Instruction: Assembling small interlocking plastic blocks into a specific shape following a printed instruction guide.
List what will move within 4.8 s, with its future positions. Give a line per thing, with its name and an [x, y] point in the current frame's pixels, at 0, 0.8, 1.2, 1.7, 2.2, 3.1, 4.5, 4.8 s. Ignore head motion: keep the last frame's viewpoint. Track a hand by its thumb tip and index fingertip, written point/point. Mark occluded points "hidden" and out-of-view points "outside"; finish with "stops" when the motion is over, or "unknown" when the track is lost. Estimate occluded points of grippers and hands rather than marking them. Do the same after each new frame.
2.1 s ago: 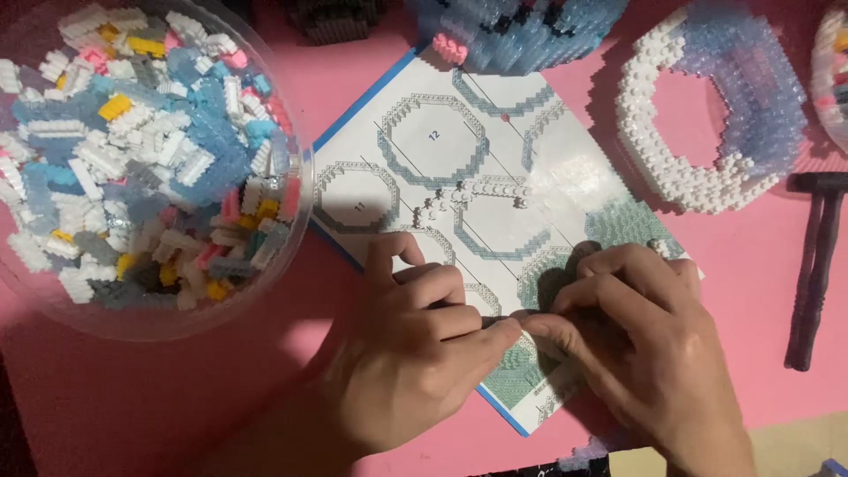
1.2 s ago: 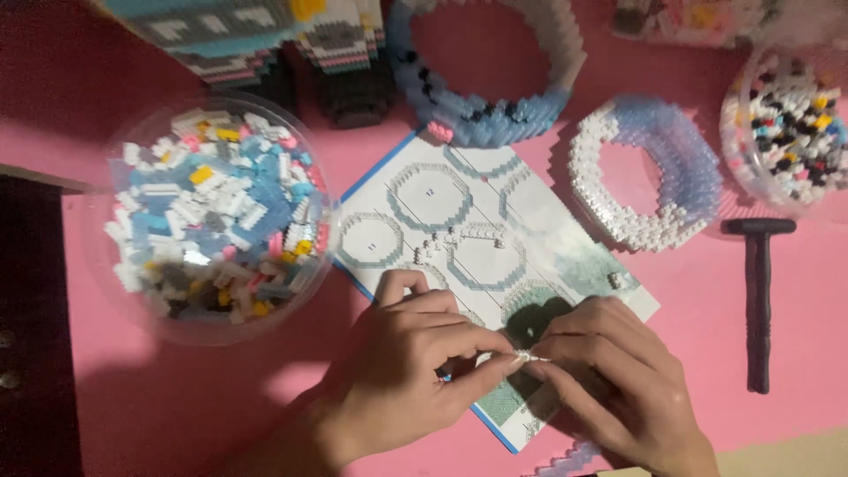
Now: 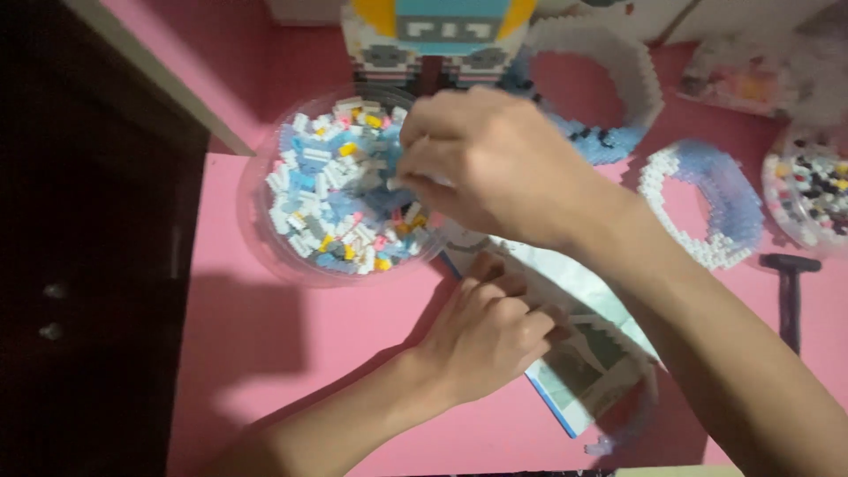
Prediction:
curved white and blue block strip: [641, 375] [641, 375] [612, 276] [642, 272] [629, 270] [616, 263] [659, 319] [655, 336]
tiny white block: [395, 183] [580, 353] hidden hidden hidden hidden hidden hidden
left hand: [539, 331]/[524, 337] [586, 355]/[566, 351] [566, 347]/[544, 341] [582, 323]/[575, 306] [576, 312]/[566, 308] [565, 315]/[570, 311] [580, 318]/[583, 317] [567, 340]/[577, 324]
right hand: [400, 173]/[415, 173] [581, 354]/[590, 349] [583, 335]/[598, 313] [614, 334]/[617, 307] [605, 327]/[602, 311] [607, 324]/[591, 314] [598, 327]/[589, 314] [597, 327]/[590, 316]

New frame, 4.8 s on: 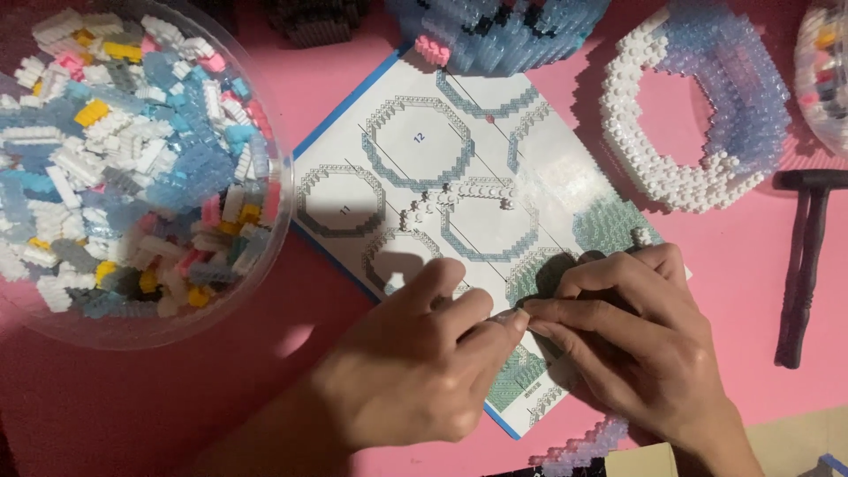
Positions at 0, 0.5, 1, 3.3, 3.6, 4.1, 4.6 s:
curved white and blue block strip: [590, 444] [595, 454] [609, 351] [631, 344] [607, 332] [590, 331] [597, 332]
left hand: [502, 347]/[518, 317] [541, 351]/[533, 319] [525, 330]/[533, 314] [525, 329]/[514, 317] [504, 334]/[515, 324] [507, 345]/[502, 324] [472, 324]/[502, 314]
right hand: [542, 324]/[533, 307] [538, 339]/[534, 308] [727, 315]/[681, 334] [793, 328]/[775, 347] [529, 380]/[524, 372] [518, 373]/[512, 359] [509, 363]/[523, 359]

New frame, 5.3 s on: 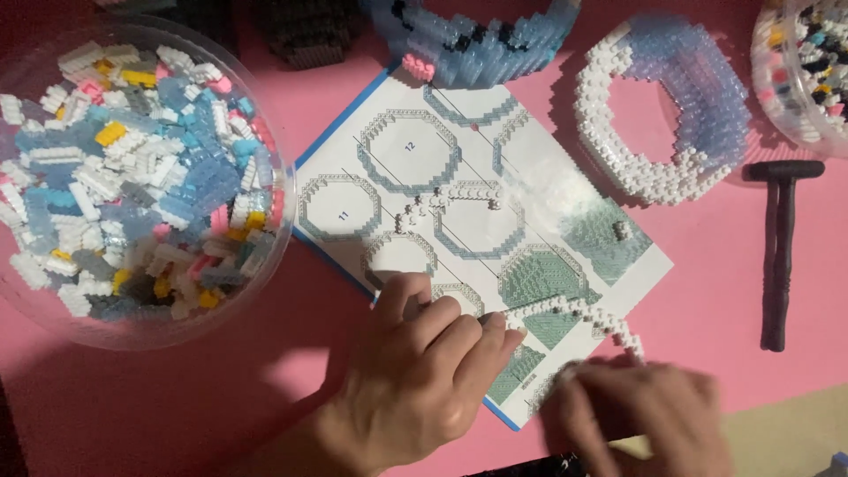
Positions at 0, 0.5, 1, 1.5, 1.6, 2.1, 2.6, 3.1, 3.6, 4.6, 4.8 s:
curved white and blue block strip: [603, 318] [635, 306] [641, 308] [637, 306] [638, 307] [635, 306] [631, 320] [621, 325] [624, 326] [563, 299] [563, 299]
small white square block: [621, 231] [621, 231] [621, 231] [621, 231] [621, 231] [621, 231] [621, 231] [621, 231] [624, 226] [510, 320] [501, 313]
tiny white block: [567, 375] [553, 365] [552, 369] [540, 367] [540, 364] [539, 365] hidden hidden hidden hidden hidden
left hand: [527, 329]/[499, 322] [507, 341]/[564, 319] [509, 345]/[554, 329] [511, 351]/[550, 328] [514, 349]/[551, 325] [512, 350]/[549, 325] [528, 357]/[544, 321] [527, 378]/[527, 331] [519, 312]/[516, 300] [477, 334]/[494, 320] [445, 295]/[473, 295]
right hand: [562, 386]/[572, 376] [551, 365]/[565, 374] [550, 372]/[562, 374] [536, 370]/[547, 374] [535, 367]/[545, 373] [535, 361]/[546, 368] [534, 374]/[523, 404] [599, 379]/[594, 345] [633, 235]/[639, 237] [553, 360]/[568, 318] [517, 341]/[528, 291]

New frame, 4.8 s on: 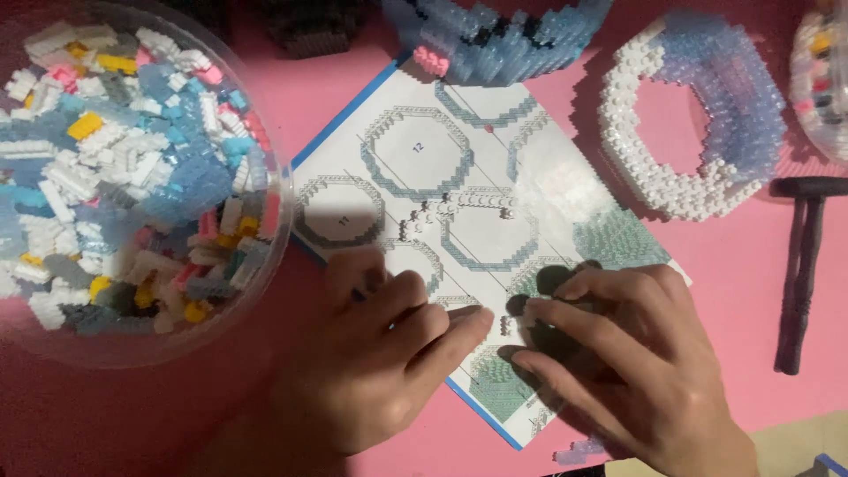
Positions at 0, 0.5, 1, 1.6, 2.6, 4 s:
curved white and blue block strip: [583, 452] [584, 446] [526, 331] [527, 335] [501, 342] [495, 340]
small white square block: [505, 326] hidden hidden [511, 331] [488, 344] [487, 342]
left hand: [446, 309]/[476, 308] [513, 361]/[493, 307] [484, 321]/[497, 332] [507, 371]/[509, 347] [467, 325]/[451, 354] [466, 331]/[450, 354]
right hand: [521, 356]/[535, 304] [519, 337]/[518, 301] [520, 348]/[527, 320] [526, 350]/[524, 322] [502, 352]/[505, 329] [501, 353]/[501, 330]

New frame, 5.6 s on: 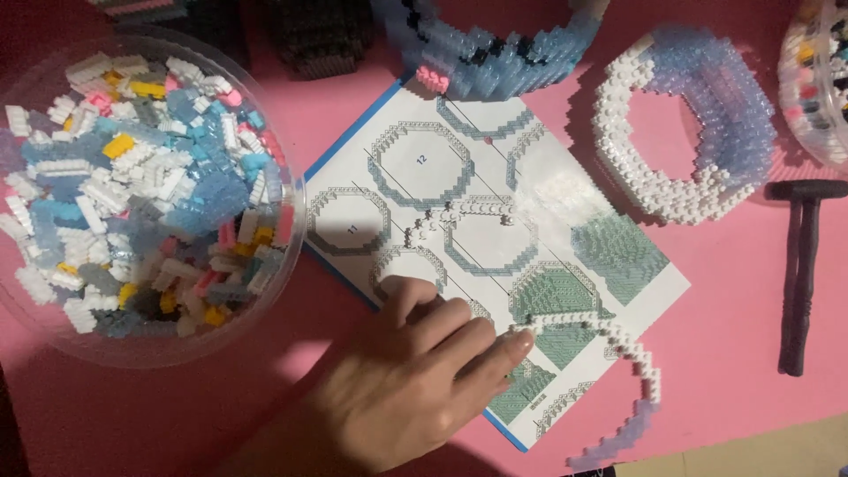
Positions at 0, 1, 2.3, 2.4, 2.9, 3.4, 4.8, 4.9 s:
curved white and blue block strip: [628, 344] [550, 356] stops
left hand: [498, 348]/[524, 336] [504, 358]/[486, 305] [474, 356]/[484, 347] [492, 363]/[478, 359] [507, 352]/[478, 356] [512, 353]/[471, 357] [510, 352]/[470, 348] [511, 351]/[470, 350]
right hand: [569, 456]/[573, 441] [553, 352]/[534, 287] [432, 363]/[440, 314] [310, 311]/[298, 283] [153, 174]/[166, 159] [160, 148]/[164, 136] [243, 218]/[206, 190] [200, 225]/[177, 193]

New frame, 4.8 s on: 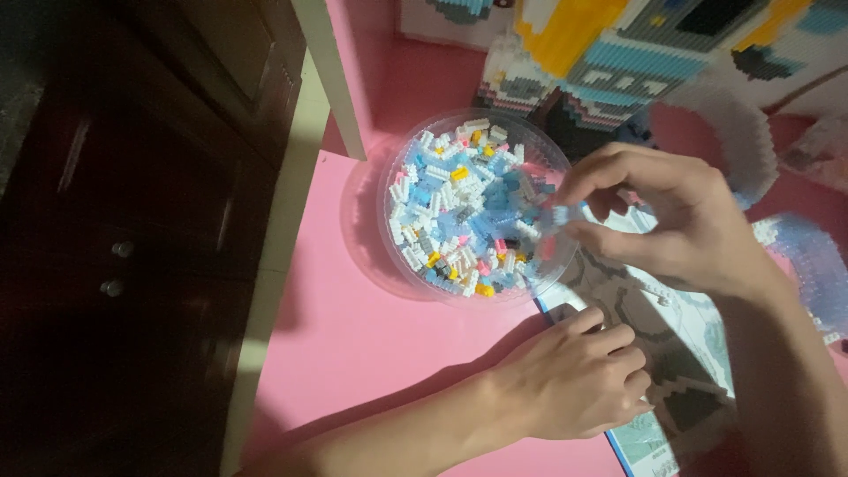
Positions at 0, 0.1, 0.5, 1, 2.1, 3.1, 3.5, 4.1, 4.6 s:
long white block: hidden hidden [527, 186] [563, 193] hidden hidden hidden hidden hidden
left hand: [652, 397]/[613, 387] [652, 397]/[612, 389] [632, 400]/[603, 400] [648, 400]/[609, 390] [608, 384]/[605, 385] [606, 387]/[606, 395] [622, 384]/[617, 388] [655, 400]/[617, 393] [697, 376]/[684, 359]
right hand: [568, 233]/[564, 212] [556, 229]/[545, 208] [550, 202]/[542, 183] [577, 194]/[584, 190] [534, 203]/[537, 214] [540, 243]/[547, 230] [536, 230]/[550, 239] [621, 231]/[620, 239] [654, 350]/[679, 367]

